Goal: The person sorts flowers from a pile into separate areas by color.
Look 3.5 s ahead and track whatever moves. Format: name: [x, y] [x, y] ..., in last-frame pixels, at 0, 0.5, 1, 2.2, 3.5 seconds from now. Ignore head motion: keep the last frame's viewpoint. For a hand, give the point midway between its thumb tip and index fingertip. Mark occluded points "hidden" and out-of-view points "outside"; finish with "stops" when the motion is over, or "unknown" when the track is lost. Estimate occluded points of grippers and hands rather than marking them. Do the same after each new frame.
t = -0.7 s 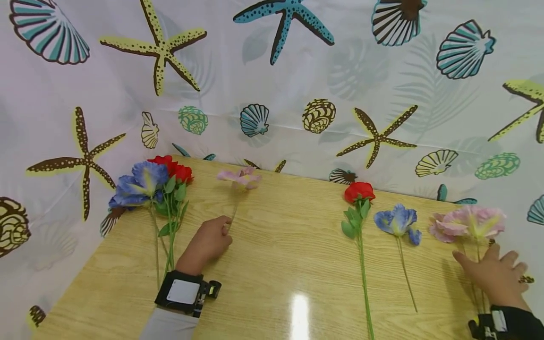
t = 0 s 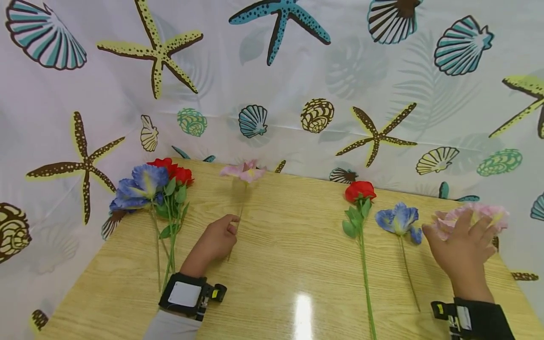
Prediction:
pink artificial flower: [246, 176] [267, 176] [290, 180] [311, 190] [332, 183]
left hand: [241, 225] [260, 228] [278, 237] [296, 252] [219, 210]
right hand: [441, 215] [383, 209] [333, 209] [305, 215] [322, 212]

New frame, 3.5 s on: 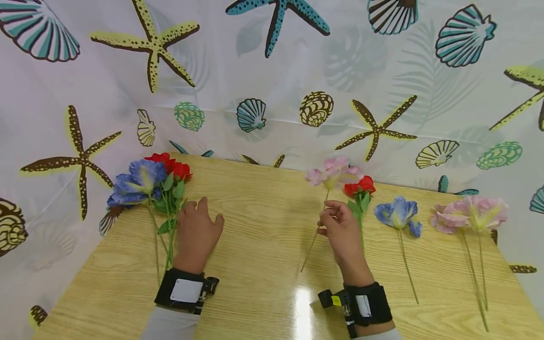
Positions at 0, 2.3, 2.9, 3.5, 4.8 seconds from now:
pink artificial flower: [332, 178] [501, 216] stops
red rose with leafy stem: [166, 193] [170, 192] [183, 186] [204, 179] [252, 169]
left hand: [217, 206] [183, 225] [189, 217] [207, 213] [261, 209]
right hand: [321, 206] [491, 233] [489, 231] [493, 223] [378, 200]

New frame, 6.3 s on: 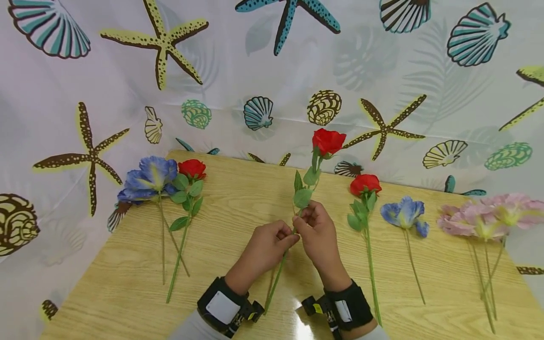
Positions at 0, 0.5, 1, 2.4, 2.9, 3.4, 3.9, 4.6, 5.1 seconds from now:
red rose with leafy stem: [307, 191] [319, 188] [333, 183] [375, 209] [381, 214] [386, 219] [389, 220] stops
blue artificial flower: [157, 177] [157, 177] [157, 177] [157, 177] [168, 175] [167, 176] [172, 176] [184, 153] [229, 154]
left hand: [296, 236] [300, 241] [291, 229] [199, 223] [193, 222] [175, 223] [178, 230] [195, 202] [230, 206]
right hand: [298, 208] [310, 202] [331, 202] [370, 230] [372, 230] [374, 239] [380, 237] [377, 218] [371, 213]

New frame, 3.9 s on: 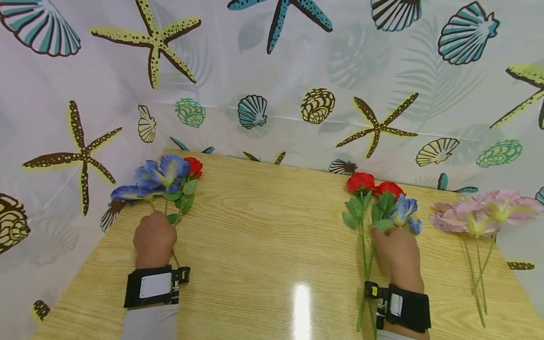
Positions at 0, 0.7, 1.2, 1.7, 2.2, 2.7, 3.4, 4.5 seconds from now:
blue artificial flower: [166, 175] [177, 152] [223, 153] [260, 159] [288, 164] [319, 176] [317, 178] [343, 173]
left hand: [172, 229] [189, 201] [224, 204] [253, 212] [274, 219] [294, 233] [300, 240] [286, 222]
right hand: [373, 234] [371, 216] [364, 211] [335, 207] [303, 209] [300, 207] [304, 209] [329, 203]

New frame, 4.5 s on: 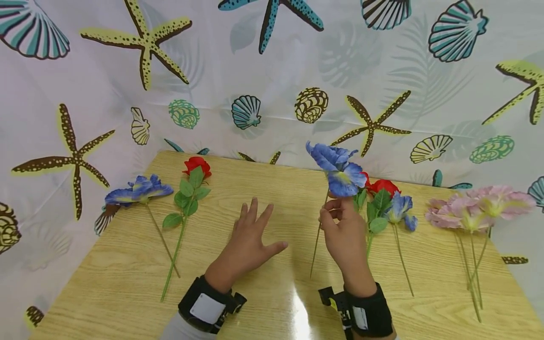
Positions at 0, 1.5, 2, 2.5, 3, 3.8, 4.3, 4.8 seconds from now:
blue artificial flower: [336, 172] [422, 203] [415, 210] stops
red rose with leafy stem: [190, 194] [190, 194] [190, 194] [191, 194] [197, 194] [208, 192] [233, 187] [266, 184]
left hand: [281, 222] [234, 213] [208, 214] [192, 231] [203, 233] [211, 228] [228, 224] [260, 223]
right hand: [324, 202] [419, 229] [416, 233] [410, 232] [410, 226] [385, 208] [353, 205] [321, 208]

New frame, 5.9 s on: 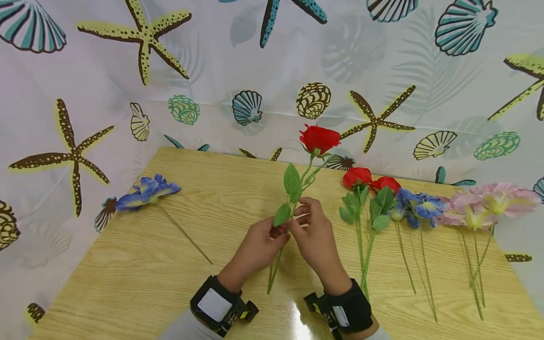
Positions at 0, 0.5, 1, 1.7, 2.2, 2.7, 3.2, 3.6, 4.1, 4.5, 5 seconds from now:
red rose with leafy stem: [298, 188] [307, 187] [319, 183] [366, 182] [379, 194] [375, 203] stops
blue artificial flower: [150, 194] [150, 194] [150, 194] [150, 194] [150, 194] [148, 193] [147, 194] [187, 178] [199, 178] [210, 167] [256, 163]
left hand: [289, 230] [295, 234] [291, 232] [255, 217] [225, 212] [200, 217] [188, 220] [197, 215] [204, 226] [212, 211] [247, 214]
right hand: [294, 208] [302, 203] [312, 199] [358, 196] [377, 210] [375, 220] [381, 214] [385, 208] [388, 205] [386, 199] [365, 195]

